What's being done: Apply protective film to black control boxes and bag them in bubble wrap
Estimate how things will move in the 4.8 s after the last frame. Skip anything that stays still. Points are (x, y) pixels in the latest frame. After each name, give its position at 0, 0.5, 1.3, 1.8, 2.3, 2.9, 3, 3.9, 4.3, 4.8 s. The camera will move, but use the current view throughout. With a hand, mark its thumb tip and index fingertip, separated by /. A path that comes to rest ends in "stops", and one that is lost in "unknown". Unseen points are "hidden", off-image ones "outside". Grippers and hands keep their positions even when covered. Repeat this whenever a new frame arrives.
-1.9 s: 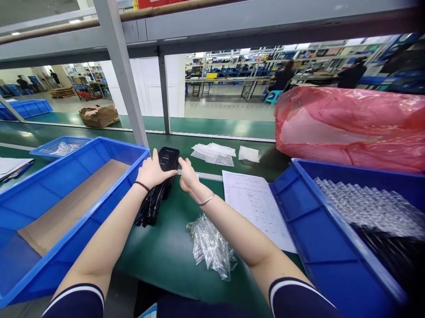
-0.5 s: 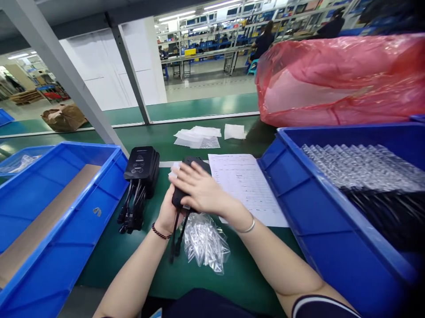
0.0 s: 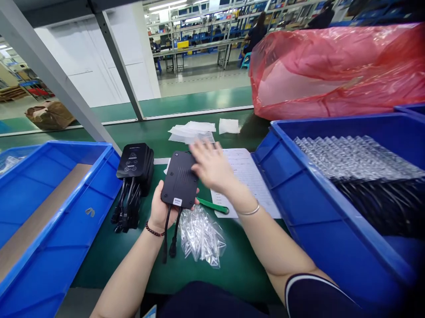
black control box with two cables: (181, 179) (158, 169) (181, 186) (179, 186) (180, 183) (177, 185) (181, 189) (178, 203) (172, 208) (175, 212)
green utility knife: (212, 206) (212, 206) (212, 206) (212, 206) (212, 206) (212, 206) (212, 206) (209, 219) (207, 225) (204, 223)
left hand: (163, 180)/(187, 180) (143, 174)/(169, 168) (170, 187)/(182, 194) (160, 190)/(184, 178) (178, 195)/(175, 171) (158, 178)/(174, 175) (158, 180)/(176, 175) (162, 188)/(183, 185) (155, 192)/(179, 187) (158, 193)/(186, 195)
right hand: (192, 171)/(189, 149) outside/(128, 254) (184, 180)/(190, 151) (207, 153)/(202, 156) (183, 187)/(186, 154) (179, 183)/(182, 157) (183, 173)/(183, 159) (201, 200)/(199, 197) (187, 215)/(187, 217) (186, 213)/(187, 212)

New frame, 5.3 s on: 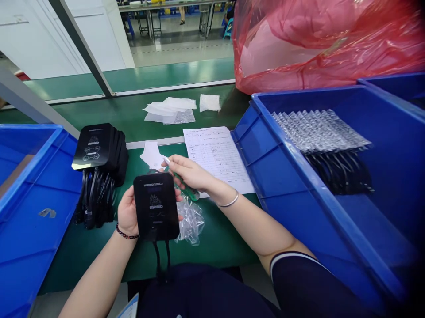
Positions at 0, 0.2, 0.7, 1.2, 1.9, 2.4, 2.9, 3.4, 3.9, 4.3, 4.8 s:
black control box with two cables: (156, 207) (157, 208) (153, 199) stops
green utility knife: (182, 179) (184, 176) (153, 167) (208, 165) (213, 165) (210, 167) (211, 166) (211, 166) (214, 166) (215, 166) (211, 166)
left hand: (138, 183)/(166, 177) (141, 183)/(168, 177) (130, 177)/(160, 175) (131, 177)/(158, 171) stops
right hand: (166, 167)/(164, 170) (170, 157)/(167, 159) (162, 162)/(158, 166) (168, 164)/(166, 169) stops

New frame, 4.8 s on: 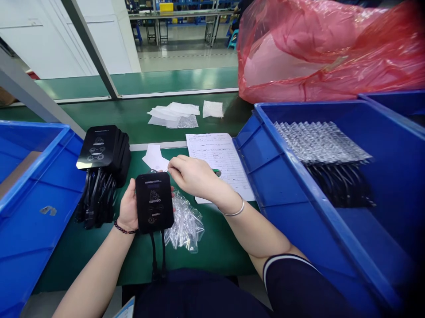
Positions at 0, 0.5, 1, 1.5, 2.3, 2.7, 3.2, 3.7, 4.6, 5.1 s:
green utility knife: (215, 172) (168, 170) (168, 170) (166, 170) (166, 170) (165, 170) (165, 170) (166, 170) (174, 173) (180, 168)
left hand: (136, 178)/(162, 174) (133, 177)/(164, 178) (132, 177)/(163, 178) (131, 177)/(163, 178) (131, 177)/(162, 177) stops
right hand: (172, 168)/(172, 173) (170, 170)/(168, 174) (169, 171)/(167, 175) (169, 171)/(166, 175) (168, 172)/(165, 174) (168, 171)/(163, 174) (167, 171)/(163, 174) (167, 171)/(162, 175) (166, 175)/(168, 179) (173, 170)/(168, 164)

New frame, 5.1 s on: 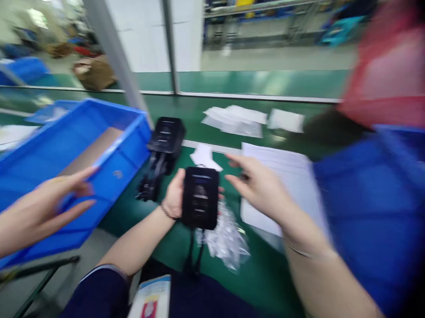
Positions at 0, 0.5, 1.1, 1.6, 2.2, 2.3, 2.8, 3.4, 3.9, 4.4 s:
left hand: (185, 169)/(219, 181) (184, 171)/(219, 177) (185, 171)/(219, 178) (186, 178)/(217, 178) (183, 168)/(217, 178) stops
right hand: (236, 177)/(230, 168) (231, 174)/(230, 173) (233, 173)/(232, 174) (234, 174)/(231, 174) (234, 175)/(231, 175) (233, 175)/(231, 175) (233, 175)/(230, 175) (231, 175)/(230, 177) (232, 176)/(227, 174) (226, 178)/(222, 176)

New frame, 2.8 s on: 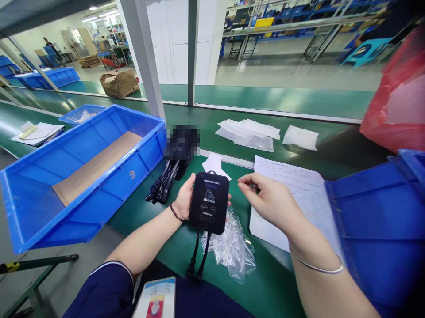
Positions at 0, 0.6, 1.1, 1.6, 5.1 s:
black control box with two cables: (209, 202) (209, 202) (210, 204) (210, 204) (197, 205)
left hand: (194, 175)/(227, 186) (194, 175)/(226, 186) (195, 175)/(228, 188) (196, 176)/(227, 189) (192, 184)/(212, 184)
right hand: (243, 185)/(239, 186) (240, 185)/(239, 188) (241, 186)/(236, 184) (235, 187)/(232, 185) (235, 223)/(227, 214)

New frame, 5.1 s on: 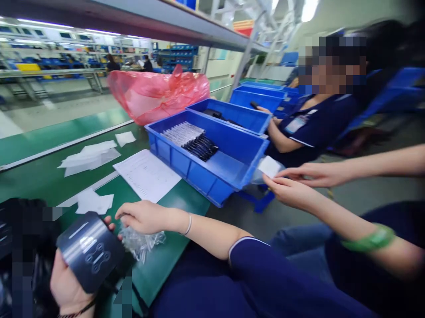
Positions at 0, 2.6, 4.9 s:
right hand: (121, 221)/(114, 223) (127, 202)/(126, 204) (127, 196)/(123, 194)

